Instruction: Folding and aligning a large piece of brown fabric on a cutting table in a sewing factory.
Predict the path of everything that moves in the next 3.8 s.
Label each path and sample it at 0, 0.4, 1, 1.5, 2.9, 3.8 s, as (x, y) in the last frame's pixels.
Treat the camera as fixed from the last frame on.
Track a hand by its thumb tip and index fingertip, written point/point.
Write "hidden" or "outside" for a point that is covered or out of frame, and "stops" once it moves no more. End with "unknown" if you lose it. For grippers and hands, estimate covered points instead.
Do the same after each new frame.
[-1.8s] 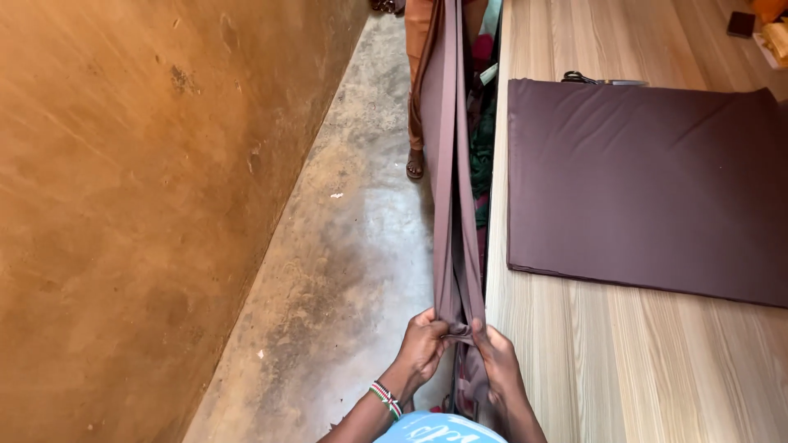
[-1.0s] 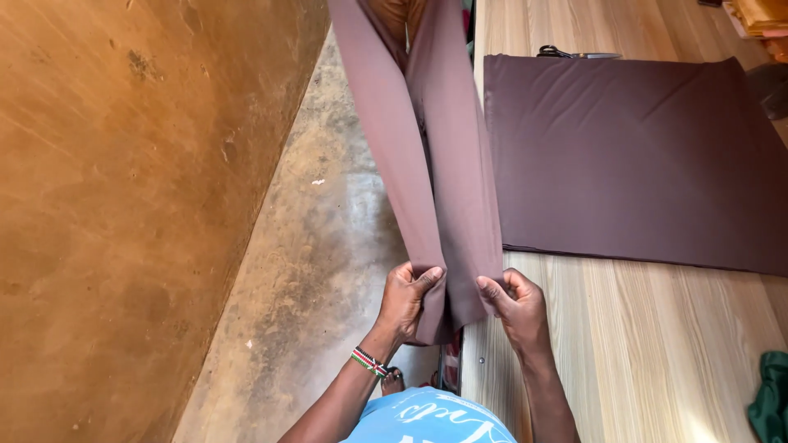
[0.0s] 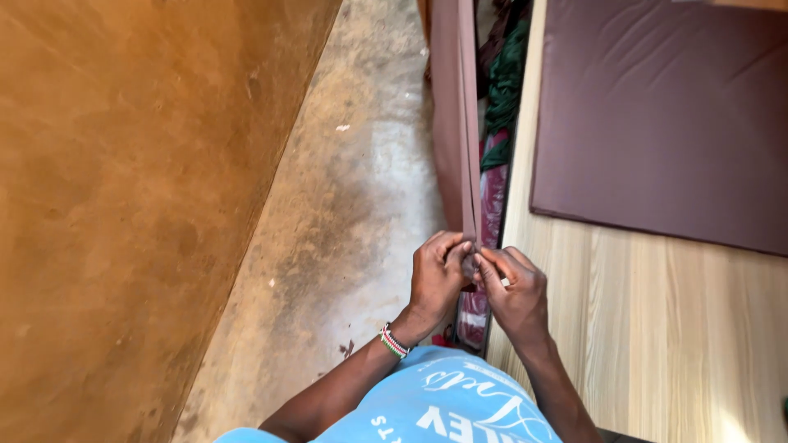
brown fabric sheet: (457, 129) (443, 153) (432, 170) (452, 165) (319, 55) (669, 80)
left hand: (472, 243)/(475, 246) (458, 250)/(460, 248) (443, 260)/(451, 254) (448, 269)/(458, 260) outside (425, 161)/(421, 162)
right hand: (478, 257)/(476, 252) (461, 269)/(459, 263) (453, 275)/(451, 271) (452, 281)/(456, 287) (494, 273)/(485, 269) outside

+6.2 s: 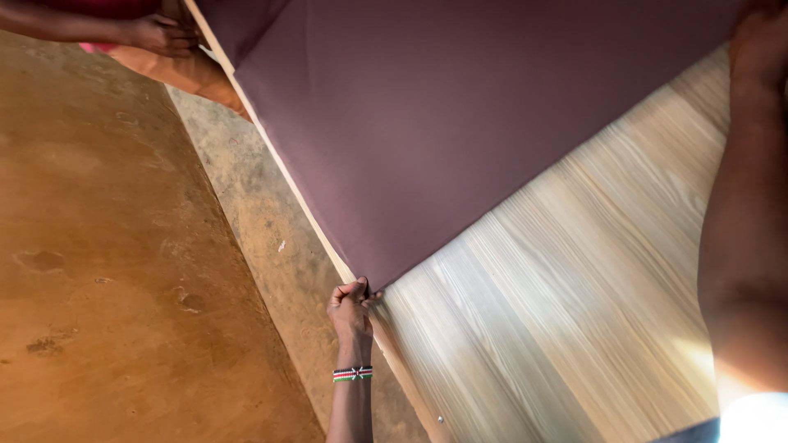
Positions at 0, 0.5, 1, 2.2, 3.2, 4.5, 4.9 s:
brown fabric sheet: (456, 105) (440, 74) (431, 78) (380, 137) (375, 143) (367, 146) (362, 150)
left hand: (362, 277)/(358, 287) (366, 279)/(366, 287) (360, 283)/(358, 294) (362, 280)/(360, 284) (358, 287)/(357, 289) (359, 287)/(358, 289) (353, 290)/(352, 298)

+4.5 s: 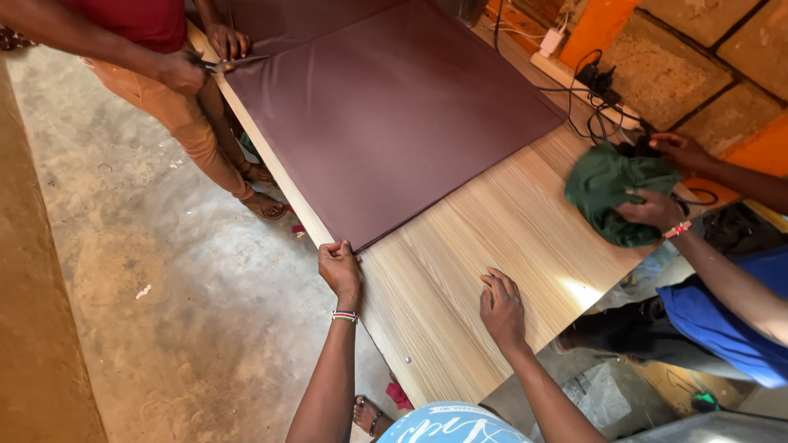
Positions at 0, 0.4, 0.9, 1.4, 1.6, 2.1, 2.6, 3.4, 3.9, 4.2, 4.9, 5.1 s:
brown fabric sheet: (388, 123) (386, 119) (380, 117) (385, 116) (390, 114) (393, 120) (398, 130) (410, 120) (448, 100) (463, 91) (449, 110) (434, 117)

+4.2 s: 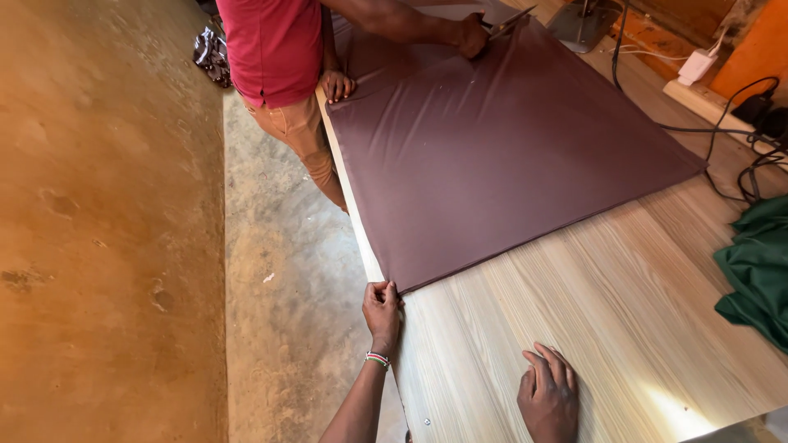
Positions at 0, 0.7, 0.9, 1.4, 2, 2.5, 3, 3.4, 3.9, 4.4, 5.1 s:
brown fabric sheet: (499, 154) (486, 170) (472, 173) (446, 176) (420, 191) stops
long brown fabric sheet: hidden (367, 42) (367, 42) (367, 42) (367, 42) (367, 42) (367, 42) (367, 42) (282, 222) (278, 284) (270, 313)
left hand: (390, 282)/(389, 290) (392, 288)/(392, 293) (392, 290)/(392, 294) (390, 293)/(390, 293) (388, 331)/(388, 323) (379, 337)/(381, 328) (353, 394)/(355, 391) (328, 363)/(332, 373) (239, 292)/(238, 274) outside/(267, 433) (257, 442)/(262, 419)
right hand: (534, 366)/(526, 353) (535, 372)/(527, 358) (533, 376)/(526, 362) (525, 377)/(520, 363) (520, 377)/(514, 364) (518, 374)/(516, 358) (422, 385)/(423, 375) (372, 357)/(374, 349) (247, 265)/(231, 286) (321, 383)/(321, 374) (349, 378)/(335, 367)

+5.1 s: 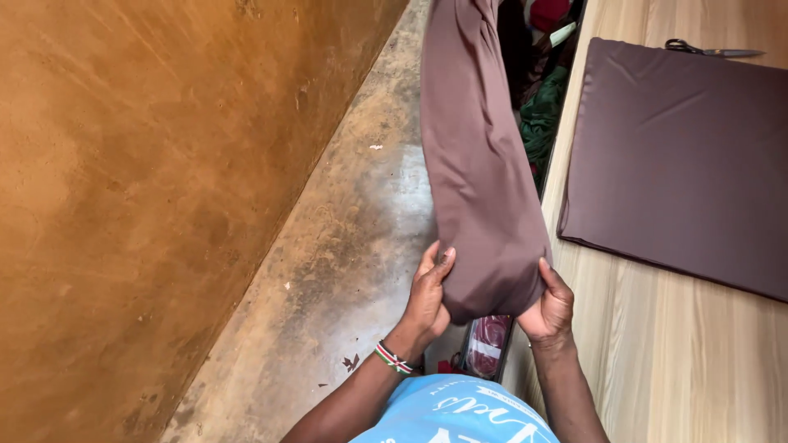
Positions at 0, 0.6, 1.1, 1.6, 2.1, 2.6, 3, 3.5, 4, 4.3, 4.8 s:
long brown fabric sheet: (478, 166) (515, 162) (505, 166) (521, 147) (505, 171) (497, 136) (523, 147) (510, 145) (514, 146) (499, 136) (505, 125)
left hand: (450, 250)/(445, 238) (400, 246)/(409, 248) (443, 263)/(448, 247) (407, 242)/(422, 238) (378, 237)/(375, 228) (480, 227)/(474, 215) (465, 208)/(468, 204) (478, 218)/(472, 224) (498, 196)/(488, 191) (495, 203)/(490, 201) (497, 212)/(495, 212)
right hand: (540, 261)/(525, 245) (631, 251)/(625, 254) (547, 221)/(533, 226) (545, 226)/(540, 215) (589, 284)/(568, 265) (462, 298)/(471, 301) (573, 253)/(569, 267) (521, 242)/(533, 215) (538, 228)/(542, 226) (509, 223)/(516, 225) (503, 226)/(512, 228)

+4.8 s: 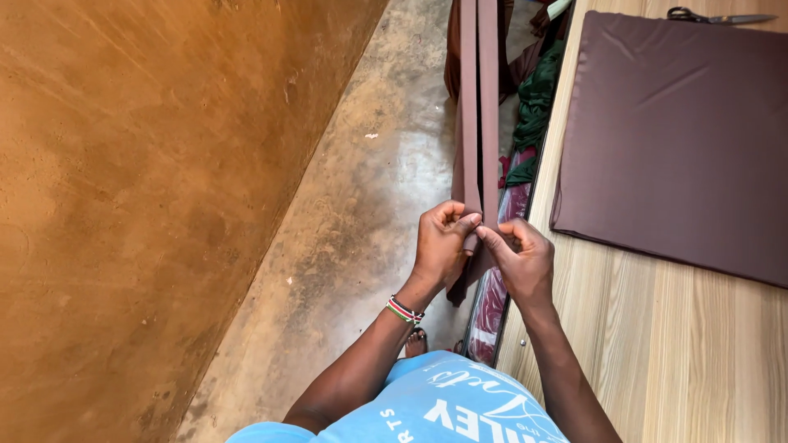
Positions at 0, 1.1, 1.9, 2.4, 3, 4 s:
long brown fabric sheet: (478, 129) (462, 152) (501, 142) (279, 79) (434, 90) (733, 150)
left hand: (479, 216)/(476, 215) (460, 233)/(468, 231) (447, 166)/(450, 178) unknown
right hand: (482, 232)/(491, 234) (465, 246)/(463, 243) (484, 225)/(483, 221) (420, 290)/(419, 286) (599, 283)/(597, 290) outside

